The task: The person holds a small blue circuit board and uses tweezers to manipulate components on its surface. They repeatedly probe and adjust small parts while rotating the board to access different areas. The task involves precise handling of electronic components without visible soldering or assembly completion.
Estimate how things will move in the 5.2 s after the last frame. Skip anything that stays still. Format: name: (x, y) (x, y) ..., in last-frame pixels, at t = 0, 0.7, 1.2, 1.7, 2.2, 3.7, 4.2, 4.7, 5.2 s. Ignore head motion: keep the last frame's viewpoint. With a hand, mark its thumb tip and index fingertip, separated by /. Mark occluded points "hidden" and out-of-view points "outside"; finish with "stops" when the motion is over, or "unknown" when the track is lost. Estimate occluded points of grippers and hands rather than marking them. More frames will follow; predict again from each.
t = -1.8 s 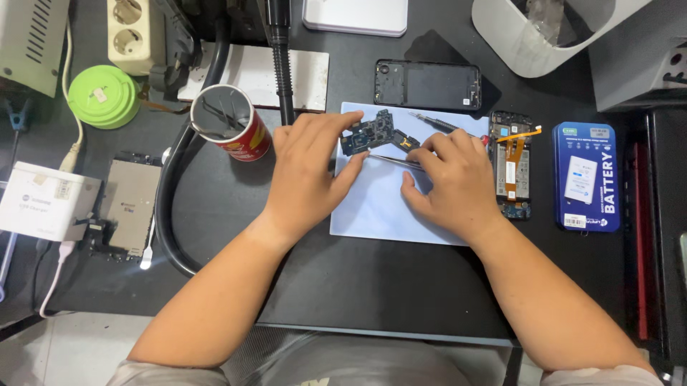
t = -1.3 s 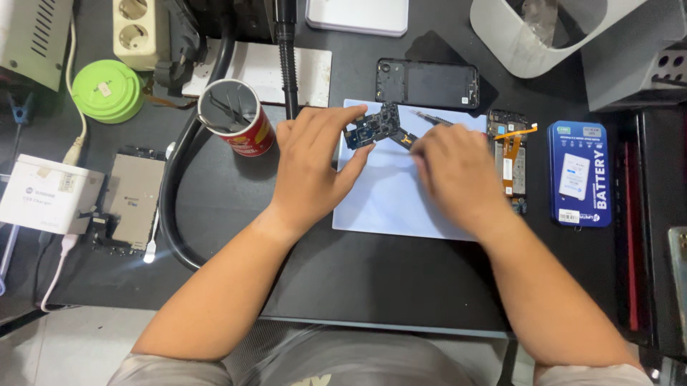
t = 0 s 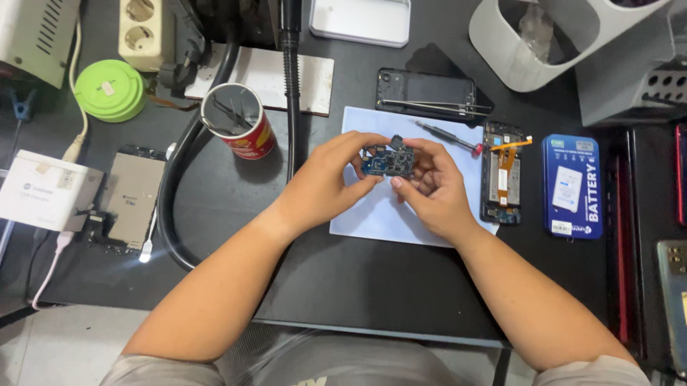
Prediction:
small blue circuit board: (386, 162) (405, 174) (409, 175) (409, 171) (412, 168) (384, 149) (380, 151) stops
long metal tweezers: (436, 106) (436, 106) (436, 106) (436, 106) (436, 106) (510, 86) (496, 137) (505, 153) (498, 149)
left hand: (378, 180)/(387, 140) (391, 192)/(402, 145) (391, 201)/(400, 151) (392, 194)/(400, 145) (387, 188)/(392, 154) (374, 153)/(373, 138) (378, 158)/(370, 140) (382, 158)/(381, 141) (380, 161)/(374, 132)
right hand: (395, 184)/(404, 142) (405, 198)/(431, 157) (412, 201)/(435, 154) (412, 195)/(435, 152) (411, 191)/(436, 150) (491, 90)/(500, 80) (455, 141)/(471, 130) (455, 154)/(474, 145) (458, 154)/(475, 142)

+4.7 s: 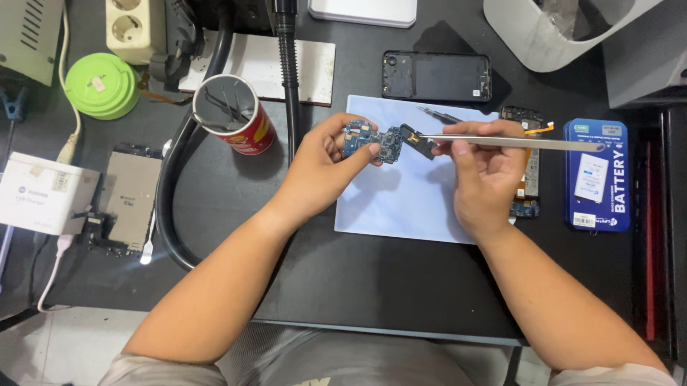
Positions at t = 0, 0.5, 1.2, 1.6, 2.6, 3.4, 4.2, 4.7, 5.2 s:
long metal tweezers: (509, 142) (502, 138) (519, 142) (517, 143) (480, 172) stops
right hand: (457, 143)/(478, 132) (460, 142)/(479, 129) (464, 139)/(486, 131) (459, 141)/(482, 129) (428, 164)/(448, 153) stops

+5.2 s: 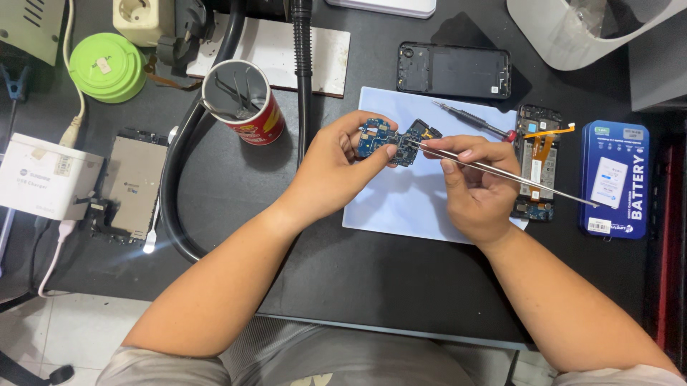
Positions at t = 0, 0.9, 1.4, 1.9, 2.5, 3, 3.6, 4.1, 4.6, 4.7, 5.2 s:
small blue circuit board: (388, 143) (385, 140) (385, 151) (382, 151) (384, 162) (384, 158) (388, 164) stops
long metal tweezers: (500, 173) (505, 172) (496, 175) (487, 198) (501, 151) (510, 145) (500, 144) (489, 135) stops
left hand: (392, 151)/(395, 129) (389, 148)/(390, 127) (395, 158)/(400, 147) (395, 161)/(394, 151) (399, 176)/(395, 167) (398, 171)/(398, 158) (402, 179)/(397, 168) (402, 178)/(400, 168) (403, 176)/(403, 163) (405, 177)/(404, 164) (403, 174)/(399, 162)
right hand: (443, 162)/(464, 153) (447, 160)/(471, 152) (443, 166)/(466, 157) (431, 179)/(451, 170) (447, 166)/(472, 145) (456, 158)/(483, 138) (450, 162)/(473, 140) (456, 156)/(469, 130) stops

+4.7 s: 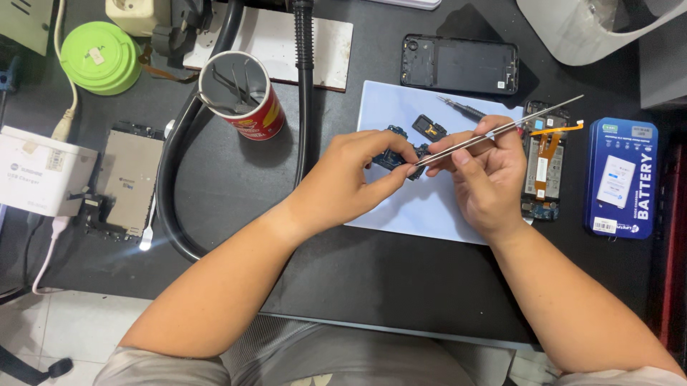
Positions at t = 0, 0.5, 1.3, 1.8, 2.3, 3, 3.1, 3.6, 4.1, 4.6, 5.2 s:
small blue circuit board: (396, 157) (395, 155) (394, 153) (394, 154) (396, 151) (399, 143) (398, 144) (397, 139) (400, 141) stops
long metal tweezers: (497, 131) (497, 131) (501, 136) (502, 136) (505, 137) (531, 146) (530, 146) (525, 140) (521, 144) stops
left hand: (412, 172)/(411, 159) (410, 168)/(406, 157) (413, 169)/(405, 157) (412, 171)/(405, 156) (411, 165)/(410, 137) (397, 154)/(403, 130) (396, 154)/(403, 131) (383, 128)/(404, 126) (387, 130)/(407, 128) (398, 153)/(409, 129) (399, 157)/(406, 124)
right hand: (461, 152)/(478, 127) (460, 151)/(476, 127) (459, 152)/(479, 135) (459, 152)/(480, 133) (459, 152)/(483, 138) (485, 143)/(488, 137) (485, 144)/(490, 136) (465, 145)/(486, 130) (461, 147)/(484, 131) (463, 146)/(483, 138) (465, 144)/(486, 129)

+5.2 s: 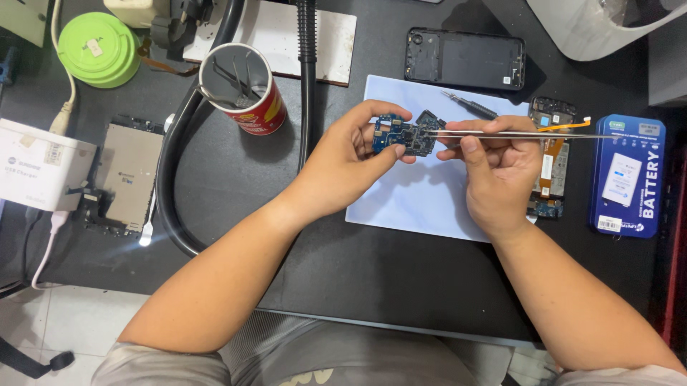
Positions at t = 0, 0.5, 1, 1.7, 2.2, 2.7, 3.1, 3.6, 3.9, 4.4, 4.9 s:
long metal tweezers: (522, 135) (523, 135) (527, 139) (523, 139) (525, 140) (519, 147) (528, 147) stops
right hand: (468, 139)/(490, 123) (466, 140)/(486, 125) (466, 142)/(488, 131) (466, 140)/(487, 131) (464, 142)/(486, 135) (462, 147)/(488, 136) (467, 146)/(493, 135) (465, 147)/(489, 137) stops

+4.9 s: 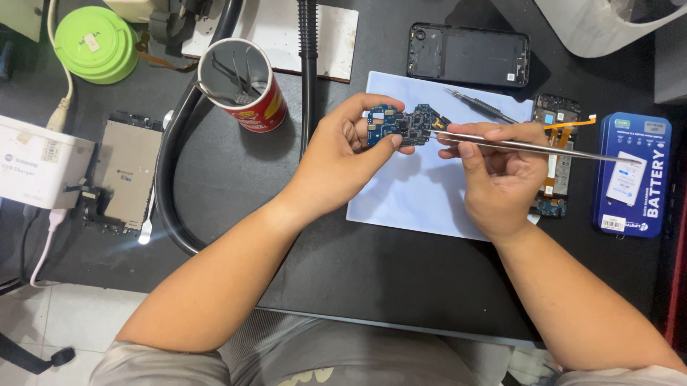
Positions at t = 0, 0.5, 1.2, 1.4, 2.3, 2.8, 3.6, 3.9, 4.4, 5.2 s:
right hand: (465, 142)/(490, 134) (466, 143)/(491, 137) (464, 144)/(492, 137) (466, 146)/(494, 137) (456, 153)/(485, 144) (456, 155)/(483, 147) (463, 154)/(493, 145) stops

